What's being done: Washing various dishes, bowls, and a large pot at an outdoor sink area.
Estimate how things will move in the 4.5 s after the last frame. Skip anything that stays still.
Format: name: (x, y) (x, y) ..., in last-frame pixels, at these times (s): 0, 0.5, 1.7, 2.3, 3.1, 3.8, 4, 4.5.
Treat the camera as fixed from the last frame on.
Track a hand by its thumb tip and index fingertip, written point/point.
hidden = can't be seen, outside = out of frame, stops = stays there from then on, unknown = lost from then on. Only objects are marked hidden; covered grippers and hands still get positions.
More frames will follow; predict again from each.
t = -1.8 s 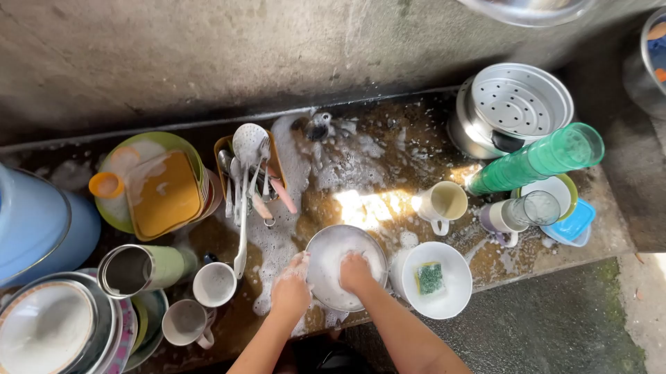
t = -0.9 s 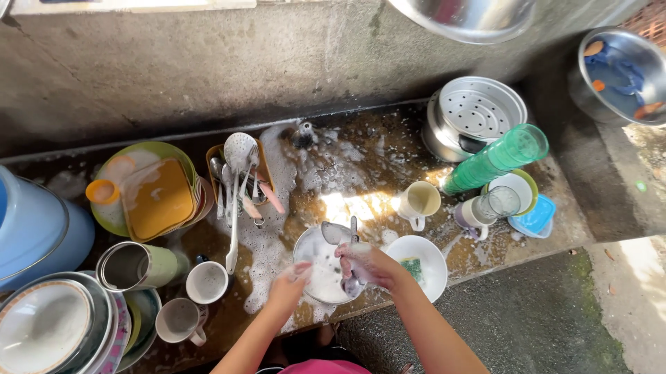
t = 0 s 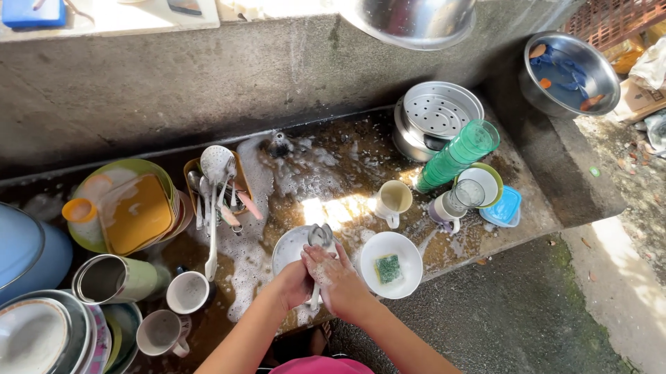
bunch of metal spoons: (318, 255) (307, 244) (296, 259) (299, 245) (290, 267) (264, 247) (244, 255) (234, 249)
green and yellow sponge: (387, 268) (381, 266) (303, 236) (317, 230) (302, 244) (267, 257) (257, 272) (251, 288)
left hand: (316, 254)/(334, 257) (305, 259)/(306, 254) (295, 272)/(305, 272) (307, 259)/(308, 261) (284, 281)/(287, 287) (255, 255)/(267, 285) (248, 241)/(257, 252) (253, 238)/(250, 249)
right hand: (324, 281)/(305, 255) (370, 279)/(380, 251) (296, 241)/(296, 241) (317, 224)/(314, 236) (290, 239)/(293, 242) (259, 232)/(261, 239) (244, 245)/(249, 250) (243, 257)/(246, 264)

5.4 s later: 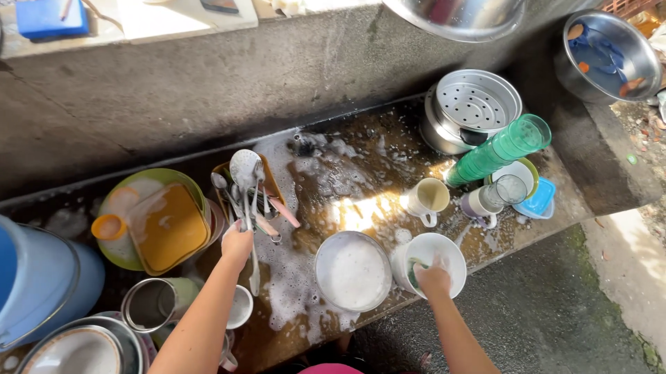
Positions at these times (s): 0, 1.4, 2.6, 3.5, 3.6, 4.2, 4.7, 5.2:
small round metal pot: (353, 271) (343, 252) (352, 189) (346, 242) (349, 246) (342, 240) stops
left hand: (249, 233)/(241, 220) (307, 283)/(303, 252) (310, 251)/(310, 247) (363, 276)/(363, 270) (363, 281)/(364, 274) (433, 227)/(417, 228) (526, 173)/(533, 156) (500, 185)/(514, 179)
right hand: (419, 263)/(433, 250) (349, 266)/(345, 263) (384, 200)/(372, 191) (441, 255)/(430, 248) (454, 252)/(444, 247) (543, 170)/(535, 168) (483, 158)/(489, 156) (469, 153)/(471, 155)

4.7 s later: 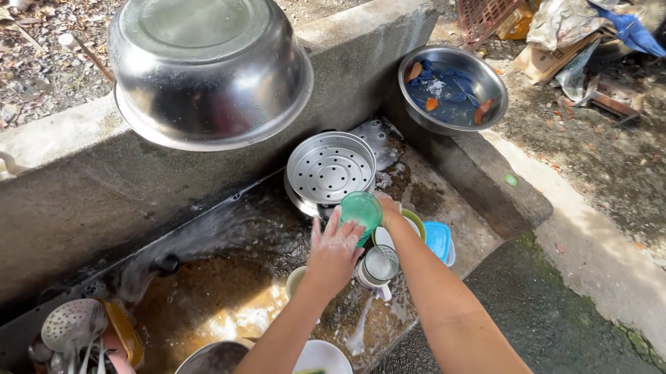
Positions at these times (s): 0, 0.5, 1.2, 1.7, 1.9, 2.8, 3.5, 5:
perforated metal steamer tray: (331, 169) (331, 169) (331, 169) (331, 169) (331, 169) (335, 168) (333, 174) (225, 267)
long-handled metal ladle: hidden hidden hidden (410, 179) (409, 179) (418, 185) (414, 187) (330, 199)
left hand: (360, 250)/(362, 228) (348, 263)/(361, 251) (339, 250)/(348, 241) (355, 244)/(358, 225) (359, 249)/(364, 221) (322, 209)/(308, 212) (313, 193)/(310, 205) (212, 323)/(226, 322)
right hand: (360, 209)/(370, 202) (356, 200)/(359, 201) (405, 186)/(404, 185) (435, 213)/(433, 215) (436, 215)/(427, 213) (439, 223)/(429, 221) (430, 226)/(426, 221) (363, 223)/(353, 203)

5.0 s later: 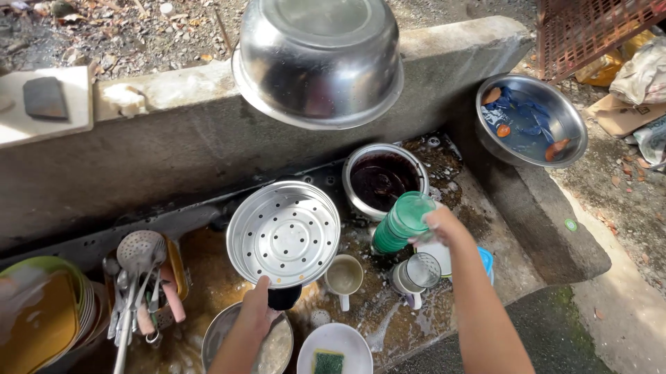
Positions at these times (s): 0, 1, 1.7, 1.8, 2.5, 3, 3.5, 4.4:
green and yellow sponge: (328, 363) (328, 363) (329, 360) (331, 354) (257, 358) (192, 339) outside outside
perforated metal steamer tray: (283, 235) (289, 239) (240, 312) (232, 327) (202, 371) outside outside outside
long-handled metal ladle: (393, 194) (396, 196) (367, 213) stops
left hand: (265, 280)/(274, 284) (261, 284)/(258, 288) (188, 352)/(197, 348) (173, 366)/(184, 361) outside outside outside outside/(119, 367)
right hand: (422, 223)/(414, 203) (427, 225)/(412, 206) (326, 364)/(334, 349) (324, 364)/(336, 346) (260, 359)/(277, 329) (206, 349)/(213, 332) outside outside

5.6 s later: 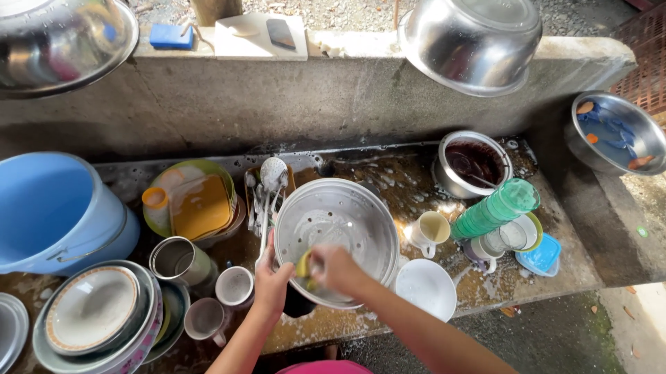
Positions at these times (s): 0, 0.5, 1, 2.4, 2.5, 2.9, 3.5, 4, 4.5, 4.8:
green and yellow sponge: (306, 266) (325, 245) (323, 244) (343, 218) (351, 253) (333, 218) hidden hidden hidden hidden
perforated metal steamer tray: (335, 242) (330, 243) (330, 242) (333, 246) (329, 241) (342, 255) (365, 264) (339, 243) (347, 261) (346, 250)
left hand: (289, 265)/(277, 228) (286, 268)/(272, 231) (287, 267)/(273, 231) (289, 270)/(276, 231) (284, 261)/(271, 226) (297, 269)/(284, 237) (307, 263)/(304, 227) (292, 252)/(285, 216) (307, 233)/(317, 219) (282, 227)/(297, 234)
right hand: (318, 266)/(319, 255) (326, 260)/(325, 250) (323, 260)/(324, 246) (351, 222)/(345, 208) (363, 254)/(358, 250) (336, 228)/(334, 220) (348, 235)/(331, 215) (379, 250)/(380, 238) (321, 245)/(334, 227) (411, 222)/(385, 226)

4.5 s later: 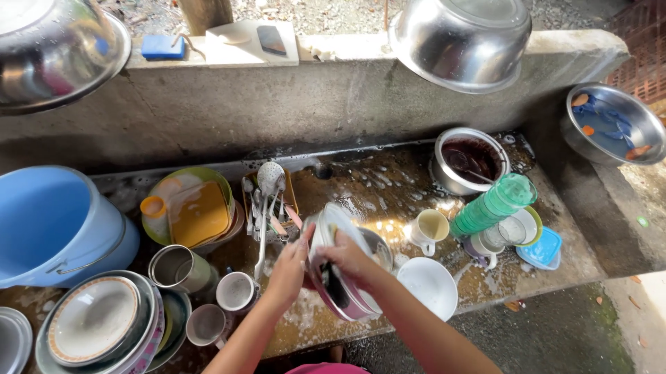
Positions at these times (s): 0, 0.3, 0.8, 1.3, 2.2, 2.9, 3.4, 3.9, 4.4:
green and yellow sponge: hidden hidden (414, 282) (411, 264) (338, 212) (350, 206) (369, 245) (374, 243) (327, 221)
perforated metal steamer tray: (341, 263) (340, 252) (309, 242) (317, 255) (337, 266) (333, 261) (320, 235) (325, 239) (329, 251)
left hand: (300, 237)/(309, 222) (275, 233)/(290, 238) (262, 225)/(288, 229) (296, 237)/(298, 238) (309, 237)/(320, 236) (314, 238)/(316, 234) (279, 213)/(294, 214) (277, 215)/(295, 219) (304, 219)/(329, 225)
right hand: (314, 248)/(328, 229) (402, 219)/(378, 225) (408, 283)/(417, 284) (398, 269)/(412, 251) (336, 216)/(334, 199) (341, 216)/(349, 189) (372, 236)/(361, 215) (378, 224)/(359, 222) (313, 252)/(324, 233)

